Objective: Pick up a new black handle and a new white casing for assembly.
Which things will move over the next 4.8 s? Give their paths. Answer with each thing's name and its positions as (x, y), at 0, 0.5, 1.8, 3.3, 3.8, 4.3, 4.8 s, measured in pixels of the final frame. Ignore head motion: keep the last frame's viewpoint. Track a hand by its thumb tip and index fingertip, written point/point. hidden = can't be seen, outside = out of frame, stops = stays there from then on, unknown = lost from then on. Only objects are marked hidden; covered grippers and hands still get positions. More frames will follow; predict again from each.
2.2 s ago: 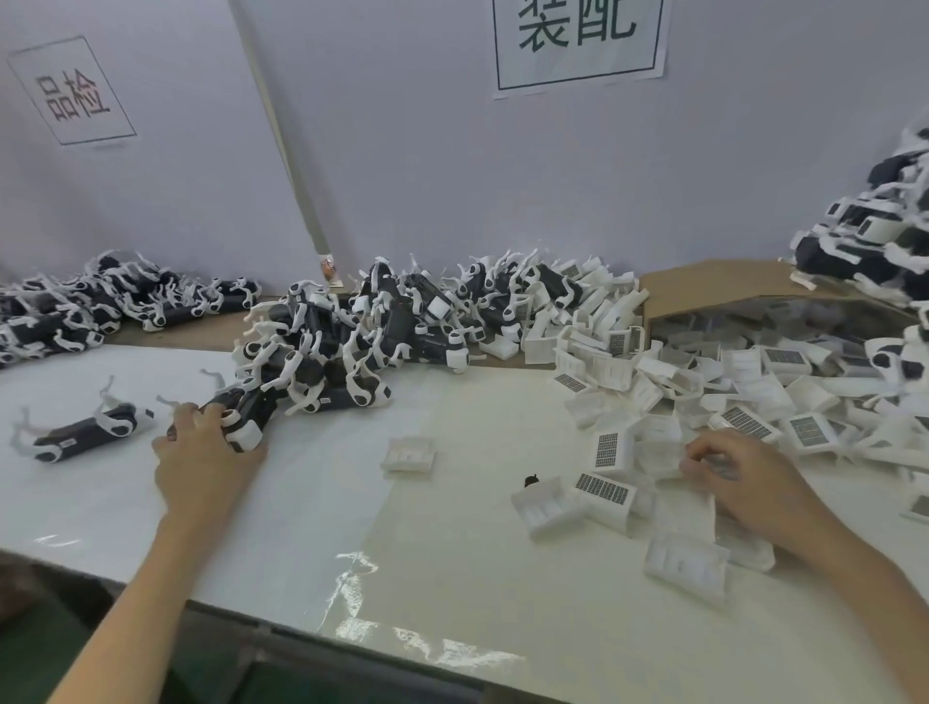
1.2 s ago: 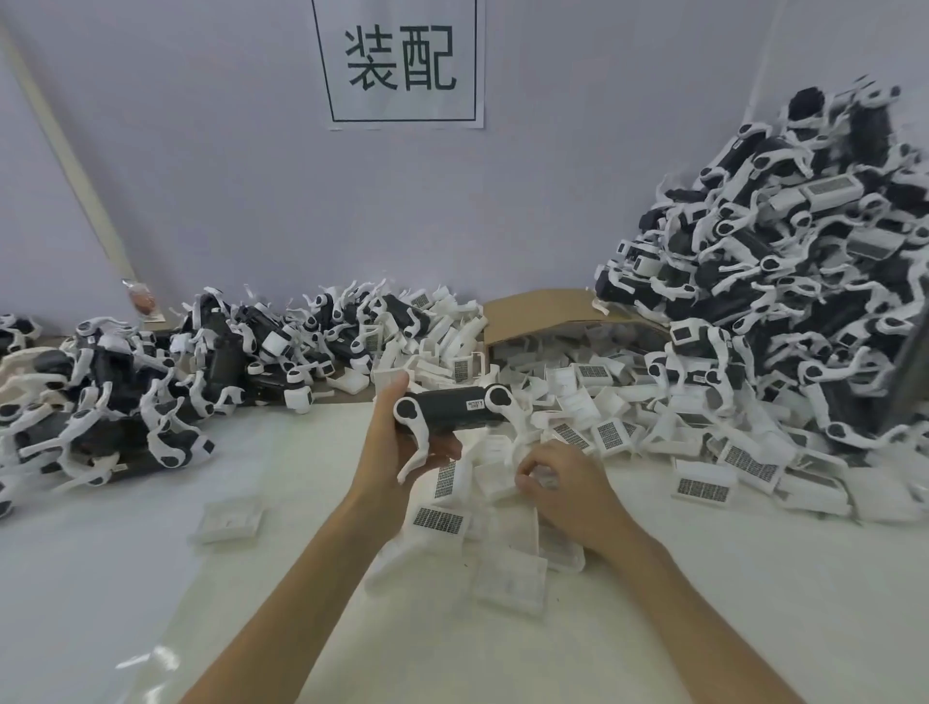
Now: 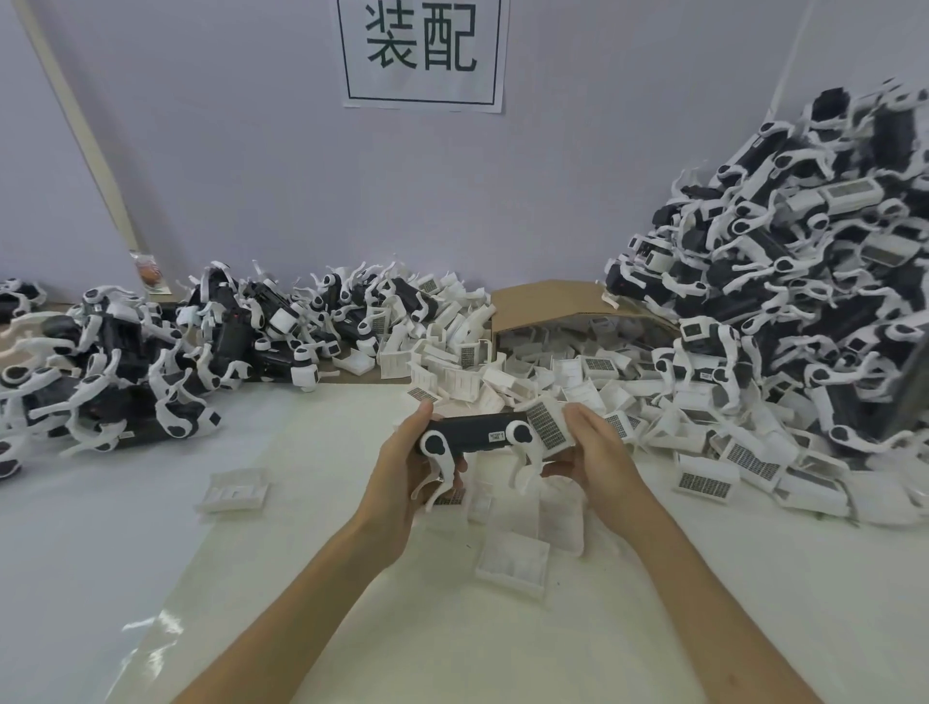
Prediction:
black handle with white legs: (473, 434) (472, 433) (492, 453) (483, 462) (482, 457) stops
white casing with grid panel: (549, 427) (548, 424) (550, 419) (495, 445) (488, 439) (490, 434) (485, 439)
left hand: (436, 399)/(461, 431) (429, 400)/(458, 431) (456, 414)/(477, 444) (458, 415)/(476, 435) (452, 407)/(478, 433) (440, 407)/(470, 420) (435, 404)/(465, 424)
right hand: (562, 406)/(539, 416) (552, 407)/(546, 420) (563, 420)/(568, 425) (502, 484)/(488, 432) (477, 472)/(483, 423) (475, 472)/(487, 421) (477, 474)/(486, 435)

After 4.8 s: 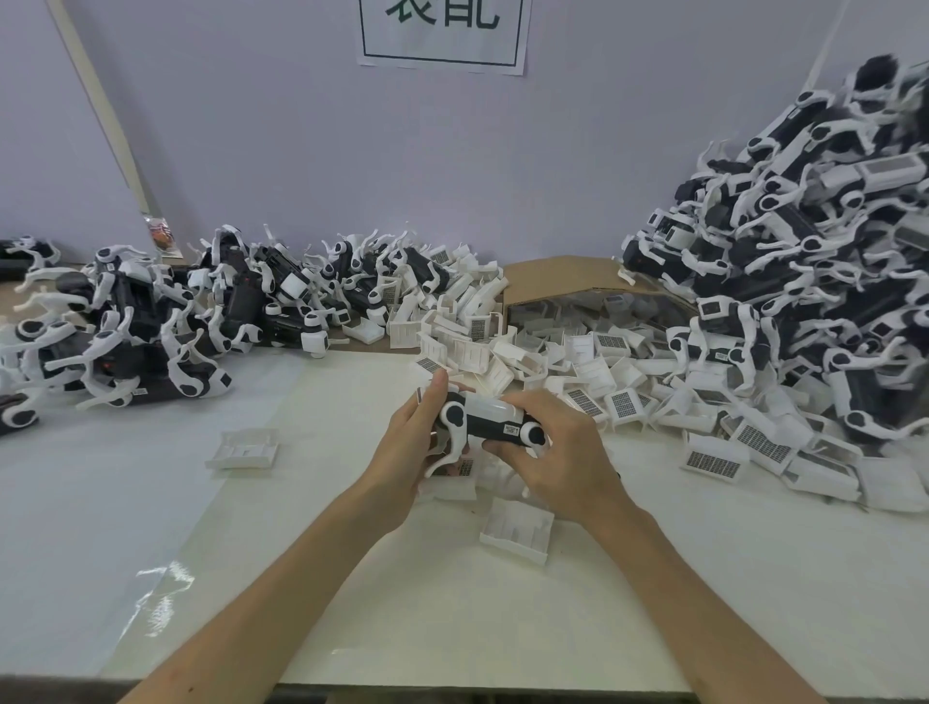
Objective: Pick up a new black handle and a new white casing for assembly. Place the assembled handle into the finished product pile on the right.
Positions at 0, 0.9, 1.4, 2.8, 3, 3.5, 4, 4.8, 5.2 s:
black handle with white legs: (486, 421) (499, 418) (507, 390) hidden hidden hidden hidden hidden hidden
white casing with grid panel: (493, 408) (515, 402) hidden hidden hidden hidden hidden hidden hidden
assembled black and white handle: hidden hidden hidden hidden hidden (863, 367) (863, 367) (874, 553) (781, 500)
white casing with grid panel: hidden hidden hidden hidden hidden (566, 407) (519, 422) (512, 450) (512, 450)
left hand: (446, 370)/(474, 393) (495, 404)/(504, 397) (438, 379)/(466, 376) (430, 381)/(464, 407) (430, 380)/(464, 407) (429, 380)/(465, 408) (437, 384)/(469, 408) stops
right hand: (484, 443)/(495, 405) (493, 433)/(489, 396) (529, 413)/(510, 387) (512, 439)/(514, 443) (540, 412)/(539, 417) (569, 403)/(571, 393) (531, 429)/(518, 402) (854, 564)/(847, 510) (809, 483)/(728, 465)

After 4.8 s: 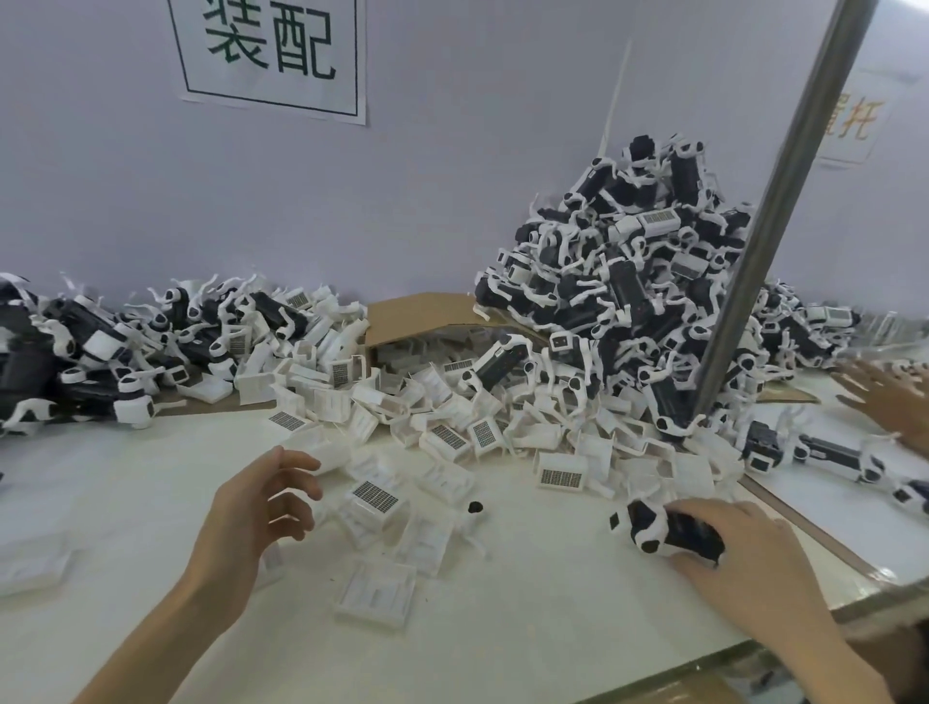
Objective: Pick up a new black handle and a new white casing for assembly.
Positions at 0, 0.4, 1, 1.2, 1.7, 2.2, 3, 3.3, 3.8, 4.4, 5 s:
assembled black and white handle: (679, 533) (597, 509) (688, 62) (705, 118) hidden hidden hidden hidden hidden hidden hidden
assembled black and white handle: (499, 364) (499, 364) (499, 364) (499, 364) (499, 364) (494, 362) (477, 366) (698, 36) hidden hidden hidden
left hand: (280, 450)/(319, 470) (276, 451)/(317, 473) (274, 446)/(312, 472) (289, 457)/(320, 480) (292, 456)/(324, 481) (291, 458)/(328, 480) (287, 455)/(327, 479) (290, 463)/(322, 476) (289, 464)/(321, 476) (279, 453)/(300, 466) (132, 441)/(119, 369)
right hand: (667, 546)/(658, 500) (617, 488)/(560, 482) (621, 144)/(614, 158) (425, 394)/(436, 360) (445, 437)/(439, 424) (499, 370)/(492, 347) (474, 360)/(462, 359) (545, 130)/(558, 143) (396, 492)/(392, 482) (447, 474)/(437, 461) (457, 466)/(455, 449)

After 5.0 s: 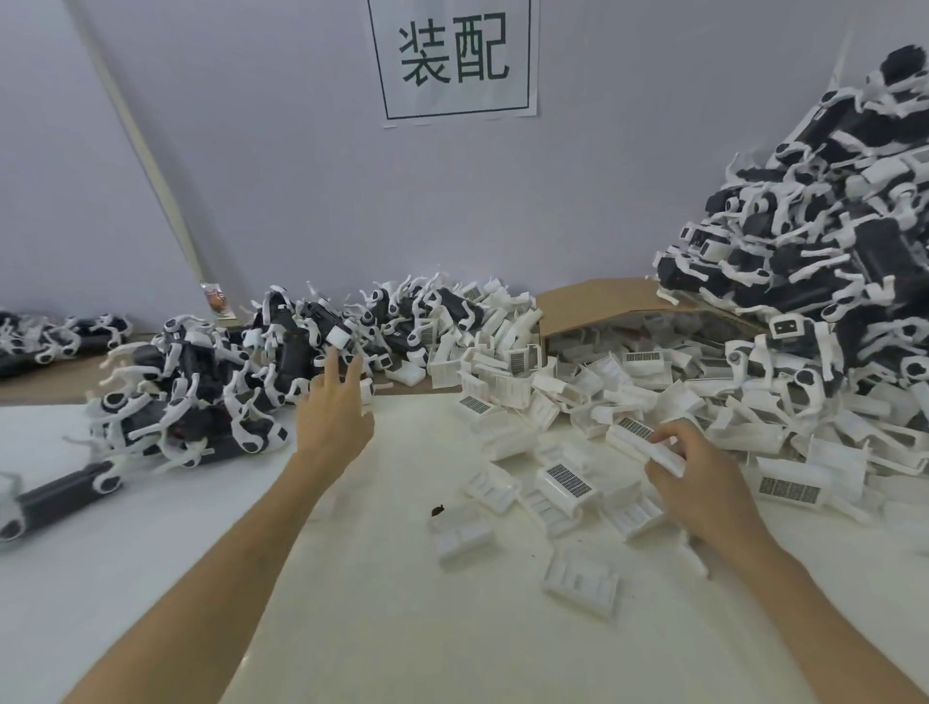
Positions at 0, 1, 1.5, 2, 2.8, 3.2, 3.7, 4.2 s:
black handle with white legs: (337, 383) (431, 327) (508, 425) (522, 427) (565, 420) (592, 435) (601, 451) (582, 437)
white casing with grid panel: (646, 446) (643, 451) (644, 457) (625, 448) (636, 413) (618, 424) (621, 423) (593, 429)
left hand: (364, 414)/(354, 356) (397, 293)/(416, 305) (504, 378)/(519, 394) (509, 392)/(520, 401) (514, 404)/(548, 402) (544, 409)/(571, 409) (564, 420)/(599, 414) (591, 445)/(585, 405)
right hand: (651, 462)/(648, 445) (652, 429)/(632, 418) (657, 443)/(638, 436) (638, 458)/(628, 423) (648, 421)/(640, 406) (625, 432)/(626, 412) (612, 446)/(634, 409) (611, 433)/(608, 416)

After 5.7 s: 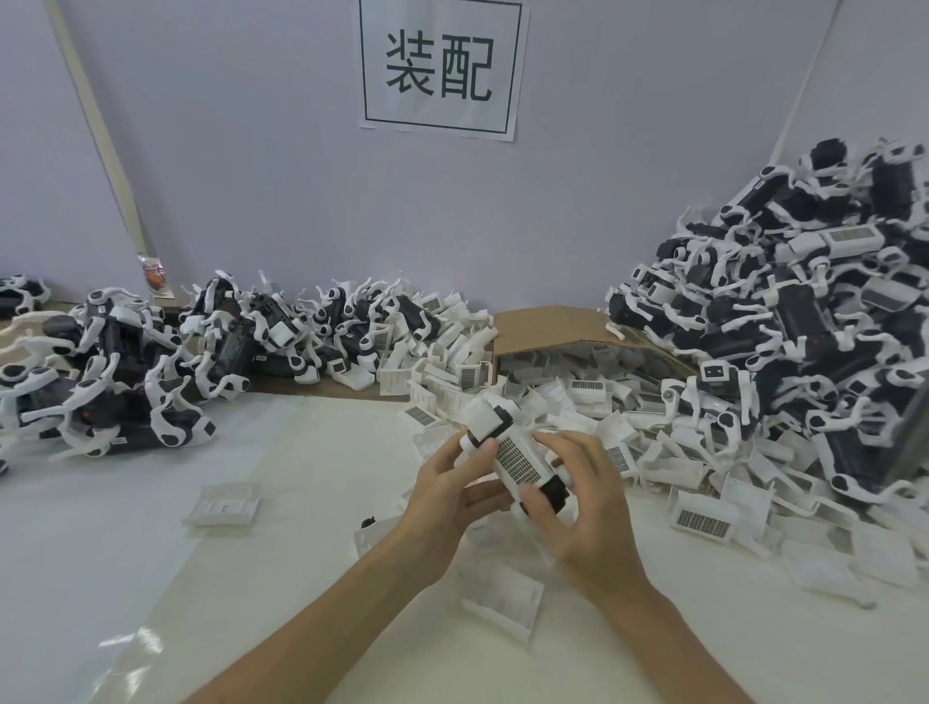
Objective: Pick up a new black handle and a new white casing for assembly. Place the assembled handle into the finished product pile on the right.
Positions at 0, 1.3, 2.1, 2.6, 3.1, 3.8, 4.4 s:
black handle with white legs: (515, 457) (850, 121) hidden hidden hidden hidden hidden
black handle with white legs: hidden hidden hidden (128, 408) (186, 420) (497, 450) (514, 480)
white casing with grid panel: hidden (626, 466) (577, 514) (582, 502) (589, 492) (597, 462) (573, 475)
black handle with white legs: hidden hidden (149, 432) (178, 421) (291, 426) (300, 454) (300, 454)
left hand: (501, 439)/(509, 431) (403, 405)/(438, 412) (440, 417)/(451, 427) (212, 437)/(165, 402) (295, 402)/(289, 406) (448, 410)/(486, 411) (467, 433)/(487, 450)
right hand: (523, 481)/(531, 434) (556, 389)/(547, 370) (568, 444)/(563, 484) (568, 444)/(595, 495) (584, 427)/(564, 483) (598, 418)/(588, 468) (570, 441)/(564, 451)

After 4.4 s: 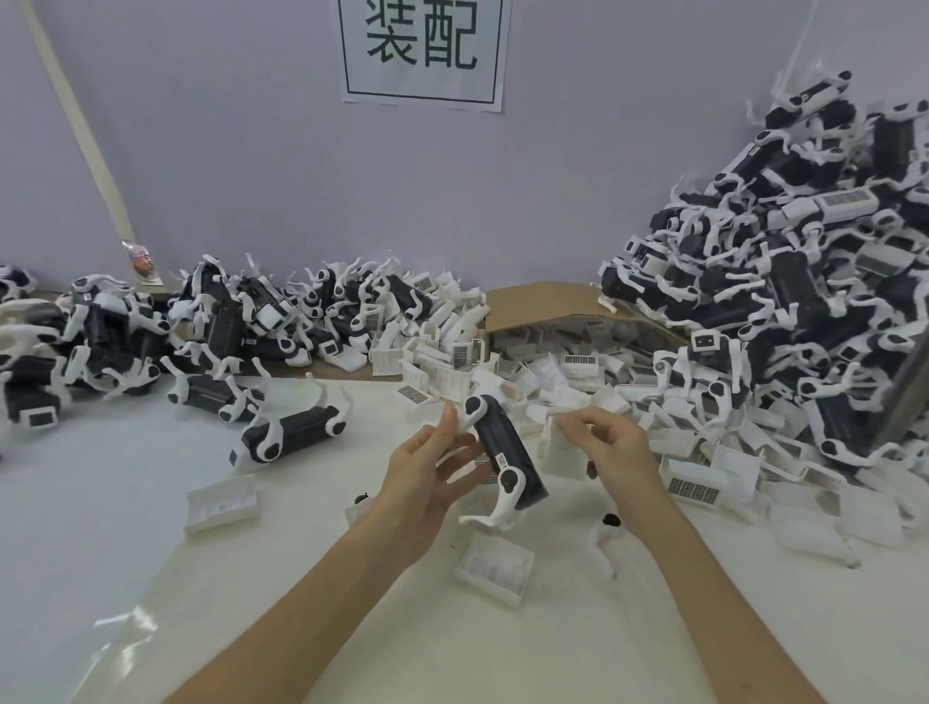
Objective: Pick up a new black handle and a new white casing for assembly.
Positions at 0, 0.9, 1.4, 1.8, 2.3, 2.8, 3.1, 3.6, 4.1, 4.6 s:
black handle with white legs: (504, 453) (503, 450) (496, 446) (500, 450) (499, 441) (494, 444) (495, 445) (483, 437) (487, 438) (512, 449)
white casing with grid panel: (563, 447) (539, 411) (504, 425) (507, 435) (510, 443) (500, 458) (501, 459) (486, 441) (492, 441) (515, 458)
left hand: (456, 407)/(477, 425) (454, 408)/(477, 426) (443, 404)/(466, 419) (451, 410)/(472, 426) (452, 409)/(474, 407) (493, 443)/(483, 409) (495, 440)/(488, 411) (469, 420)/(471, 406) (483, 439)/(474, 404) (513, 473)/(492, 404)
right hand: (560, 413)/(554, 423) (558, 411)/(558, 416) (532, 445)/(534, 448) (531, 446)/(528, 443) (514, 460)/(494, 438) (491, 453)/(502, 416) (496, 452)/(501, 428) (497, 461)/(498, 436) (504, 445)/(495, 437) (516, 435)/(506, 439)

